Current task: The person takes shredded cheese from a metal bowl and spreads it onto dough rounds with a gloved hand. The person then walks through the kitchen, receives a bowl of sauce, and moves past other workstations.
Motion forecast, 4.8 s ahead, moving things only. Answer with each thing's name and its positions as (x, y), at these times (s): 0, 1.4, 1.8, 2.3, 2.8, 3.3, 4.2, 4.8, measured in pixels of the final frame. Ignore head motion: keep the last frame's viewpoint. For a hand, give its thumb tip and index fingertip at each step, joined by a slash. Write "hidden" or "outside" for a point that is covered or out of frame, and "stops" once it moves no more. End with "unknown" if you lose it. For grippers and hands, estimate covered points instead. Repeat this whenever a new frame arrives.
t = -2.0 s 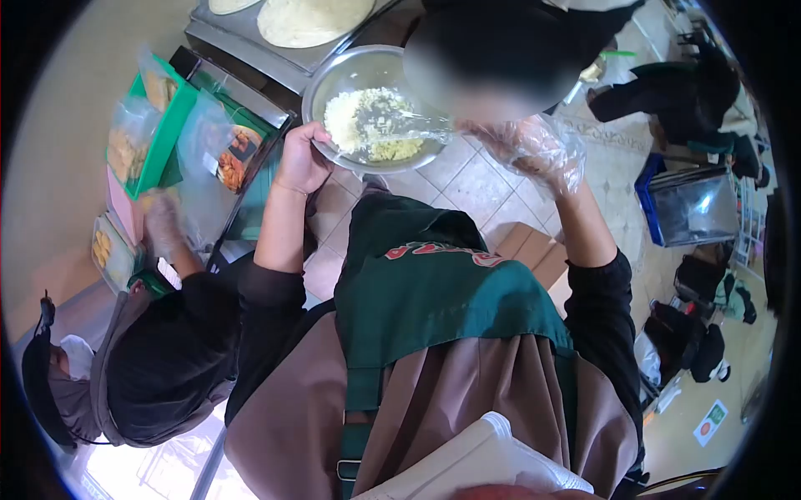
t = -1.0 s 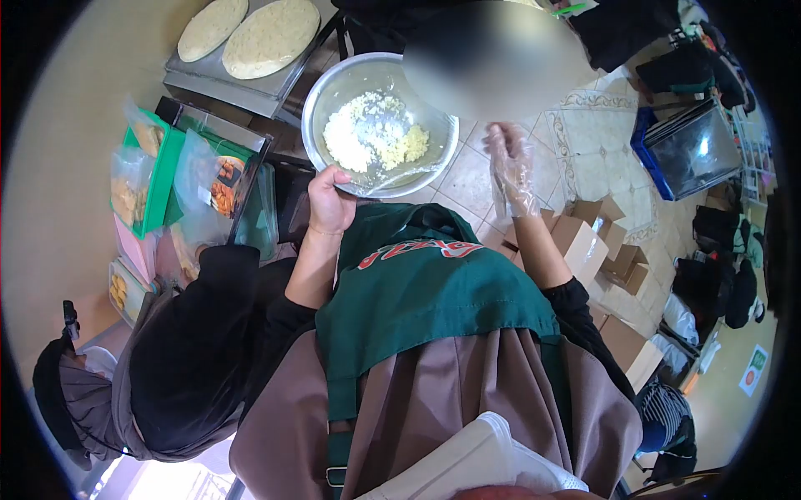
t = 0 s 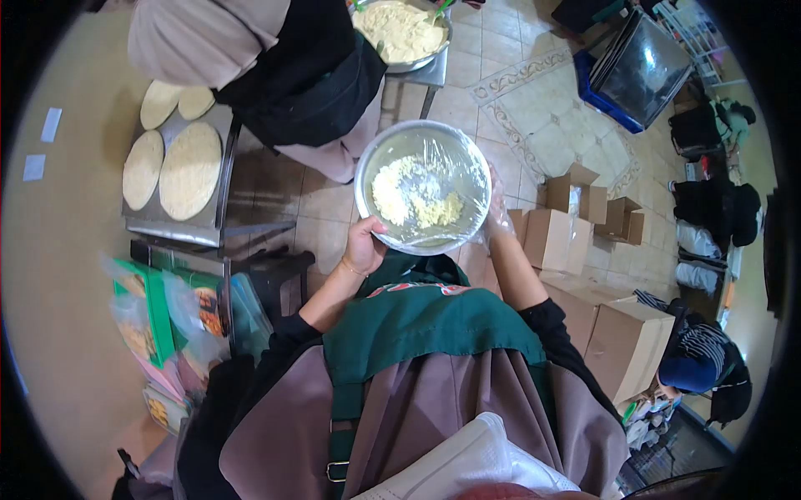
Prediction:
metal bowl of shredded cheese with plastic wrap: (423, 187) outside outside (327, 3) (303, 47) (310, 45) stops
left hand: (379, 226)/(396, 202) outside outside (405, 0)/outside (420, 73)/(403, 78) (419, 63)/(402, 66) outside outside
right hand: (472, 170)/(470, 162) (528, 17)/(521, 19) outside outside (314, 32)/(312, 32) (320, 27)/(320, 28) outside outside

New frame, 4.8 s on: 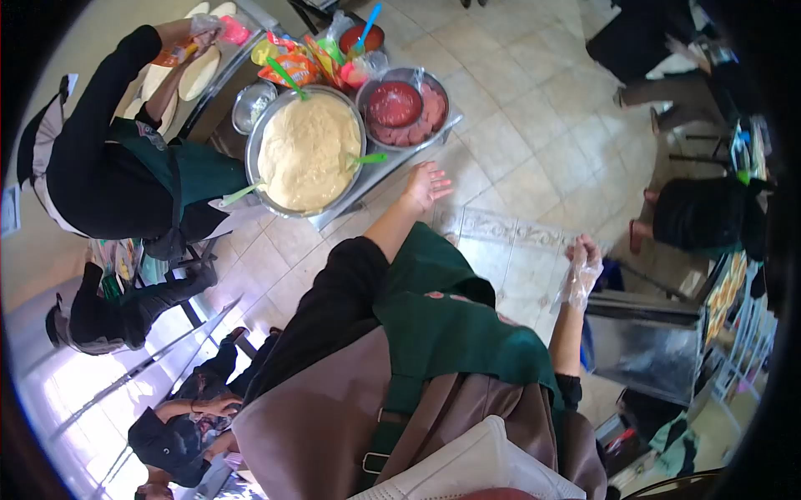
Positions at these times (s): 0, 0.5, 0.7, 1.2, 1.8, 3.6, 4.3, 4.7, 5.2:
dark red bowl: (394, 104) (393, 108) (397, 101) (412, 92) (605, 0) hidden hidden hidden hidden
left hand: (433, 164)/(437, 165) (386, 124)/(371, 128) (394, 117)/(378, 119) (414, 111)/(389, 116) outside (563, 17)/(556, 32) outside outside/(556, 7) outside
right hand: (580, 240)/(582, 236) (575, 158)/(575, 143) (599, 186)/(599, 177) (601, 118)/(600, 111) (647, 23)/(635, 20) (636, 32)/(634, 35) outside outside outside

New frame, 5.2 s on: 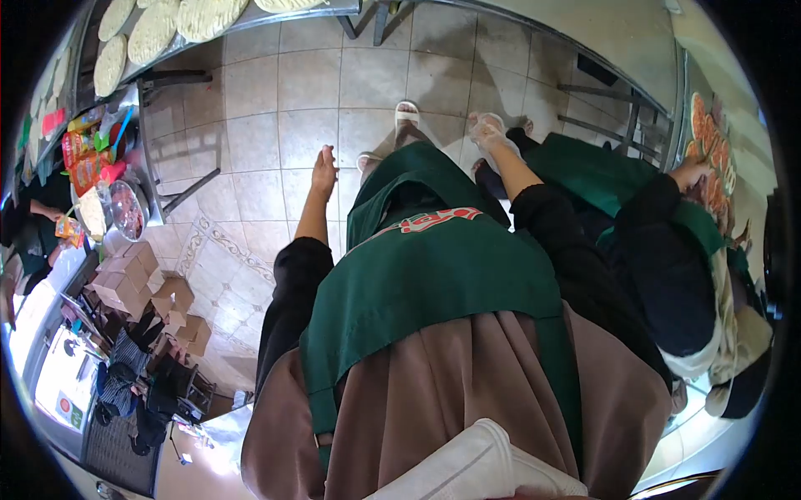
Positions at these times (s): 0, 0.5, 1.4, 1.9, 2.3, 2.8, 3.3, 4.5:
clear plastic scrap: hidden hidden hidden (399, 27) (416, 42) (437, 72) (439, 82) (393, 133)
left hand: (324, 147)/(329, 149) (322, 223)/(330, 223) (411, 165)/(411, 165) (402, 153)/(401, 153) (396, 149)/(395, 150) (404, 149)/(403, 148) (403, 152)/(402, 151) (393, 294)/(394, 289)
right hand: (470, 130)/(470, 119) (484, 127)/(479, 113) (435, 64)/(436, 64) (410, 34)/(409, 27) (399, 27)/(401, 23) (426, 48)/(426, 48) (426, 60)/(428, 61) (362, 125)/(358, 122)

